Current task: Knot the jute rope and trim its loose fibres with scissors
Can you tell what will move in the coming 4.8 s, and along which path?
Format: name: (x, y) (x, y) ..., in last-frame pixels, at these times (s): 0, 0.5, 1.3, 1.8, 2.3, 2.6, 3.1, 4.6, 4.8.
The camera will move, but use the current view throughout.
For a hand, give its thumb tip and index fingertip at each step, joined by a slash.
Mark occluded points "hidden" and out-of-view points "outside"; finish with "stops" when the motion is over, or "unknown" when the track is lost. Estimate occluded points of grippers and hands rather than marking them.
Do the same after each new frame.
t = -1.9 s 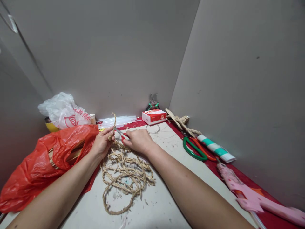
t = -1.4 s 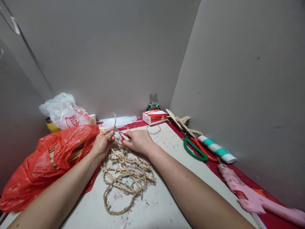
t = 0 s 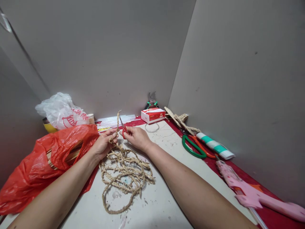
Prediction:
small red-handled scissors: (123, 128) (131, 122) (127, 122) (125, 125) (121, 135) (123, 133) (124, 130) (122, 134) (122, 133)
left hand: (118, 135)/(118, 131) (118, 134)/(118, 130) (122, 136)/(120, 134) (116, 132)/(117, 129) (113, 131)/(113, 128) (114, 132)/(113, 129) (114, 132)/(114, 129) (114, 131)/(111, 130) (114, 130)/(111, 129)
right hand: (124, 133)/(126, 137) (127, 123)/(132, 131) (122, 123)/(123, 131) (125, 131)/(125, 131) (123, 139)/(128, 137) (124, 138)/(129, 135) (126, 134)/(130, 135) (124, 138)/(128, 140) (125, 137)/(127, 139)

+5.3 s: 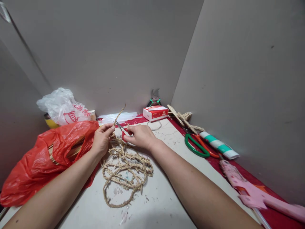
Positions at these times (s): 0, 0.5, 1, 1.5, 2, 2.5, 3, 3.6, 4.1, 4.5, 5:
small red-handled scissors: (122, 130) (123, 131) (128, 121) (143, 110) (143, 110) (143, 110) (141, 110) (124, 131) (123, 132) stops
left hand: (116, 127)/(114, 126) (116, 127)/(113, 126) (119, 130)/(119, 127) (121, 129)/(121, 131) (124, 130)/(125, 133) (126, 132)/(126, 132) (122, 129)/(121, 130) (113, 125)/(112, 127) (116, 127)/(115, 127) stops
right hand: (124, 135)/(130, 137) (124, 135)/(129, 135) (123, 123)/(123, 130) (137, 109)/(133, 116) (138, 108)/(134, 115) (138, 108)/(135, 115) (135, 110)/(133, 116) (126, 137)/(130, 136) stops

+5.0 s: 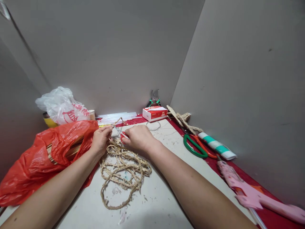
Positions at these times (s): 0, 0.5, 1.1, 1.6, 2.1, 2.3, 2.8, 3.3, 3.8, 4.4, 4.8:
long twisted jute rope: (123, 167) (123, 167) (123, 167) (122, 167) (117, 175) (122, 188) (122, 199) (122, 177) (128, 171) (123, 168) (119, 169)
small red-handled scissors: (122, 134) (123, 131) (122, 132) (122, 132) (121, 123) (151, 156) outside (148, 188) (149, 125) (131, 110) (140, 105)
left hand: (114, 129)/(113, 128) (113, 126)/(111, 128) (113, 128)/(114, 124) (113, 127)/(113, 123) (106, 119)/(107, 112) (127, 150)/(132, 135) outside (134, 145)/(132, 150) (132, 144)/(135, 143) (128, 140)/(130, 139) (120, 131)/(121, 129)
right hand: (123, 137)/(128, 138) (125, 136)/(131, 138) (124, 136)/(129, 136) (124, 136)/(129, 139) (124, 131)/(132, 132) (154, 169)/(168, 175) outside (134, 195)/(145, 210) (148, 118)/(147, 130) (127, 114)/(133, 122) (134, 110)/(136, 116)

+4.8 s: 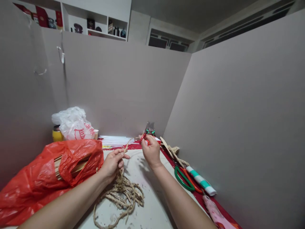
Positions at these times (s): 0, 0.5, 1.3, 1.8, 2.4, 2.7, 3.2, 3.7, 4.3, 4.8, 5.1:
small red-handled scissors: (144, 135) (129, 157) (129, 159) (131, 157) (128, 160) (127, 161) (128, 161) (127, 161) (128, 160) stops
left hand: (126, 154)/(126, 152) (120, 153)/(121, 149) (123, 156)/(124, 151) (123, 155)/(123, 151) (122, 154)/(121, 152) (122, 155)/(120, 152) (121, 156)/(120, 153) (122, 155)/(120, 152) (121, 155)/(120, 152) stops
right hand: (139, 138)/(139, 143) (130, 162)/(134, 164) (129, 163)/(135, 168) (132, 161)/(136, 168) (129, 166)/(134, 165) (129, 166)/(134, 168) (129, 165)/(133, 168) (128, 166)/(134, 168) (129, 164)/(134, 169) stops

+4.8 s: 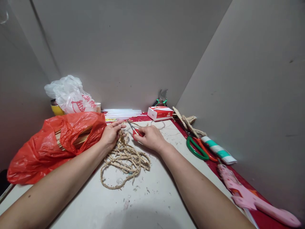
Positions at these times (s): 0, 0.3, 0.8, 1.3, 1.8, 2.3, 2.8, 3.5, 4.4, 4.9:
small red-handled scissors: (134, 130) (134, 130) (136, 126) (133, 131) (133, 131) (134, 130) (142, 121) (132, 130) (133, 131) (138, 124)
left hand: (123, 126)/(124, 121) (123, 128)/(125, 123) (134, 132)/(134, 132) (127, 123)/(126, 127) (126, 123)/(126, 123) (127, 123)/(126, 122) (131, 126)/(134, 125) (127, 123)/(125, 124) (127, 124)/(125, 123) (130, 125)/(131, 122)
right hand: (136, 135)/(142, 140) (135, 135)/(142, 140) (136, 130)/(142, 136) (134, 137)/(140, 138) (134, 135)/(139, 138) (136, 133)/(141, 139) (139, 119)/(136, 126) (133, 135)/(138, 137) (134, 135)/(139, 137) (135, 125)/(137, 133)

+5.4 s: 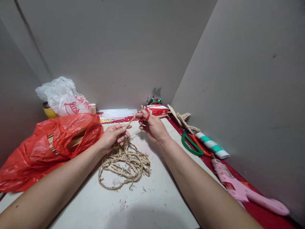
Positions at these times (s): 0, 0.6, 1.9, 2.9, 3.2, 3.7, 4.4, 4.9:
small red-handled scissors: (147, 113) (150, 113) (147, 115) (150, 114) (151, 113) (148, 113) (155, 112) (129, 133)
left hand: (128, 128)/(131, 127) (129, 128)/(131, 130) (132, 132)/(130, 134) (132, 133)/(127, 130) (133, 136)/(131, 133) (126, 127)/(123, 126) (122, 127)/(117, 125) (123, 128)/(120, 125)
right hand: (143, 111)/(137, 117) (146, 109)/(140, 115) (144, 110)/(139, 115) (150, 108)/(144, 112) (150, 107)/(146, 112) (142, 115)/(144, 121) (152, 108)/(151, 119) (132, 137)/(137, 137)

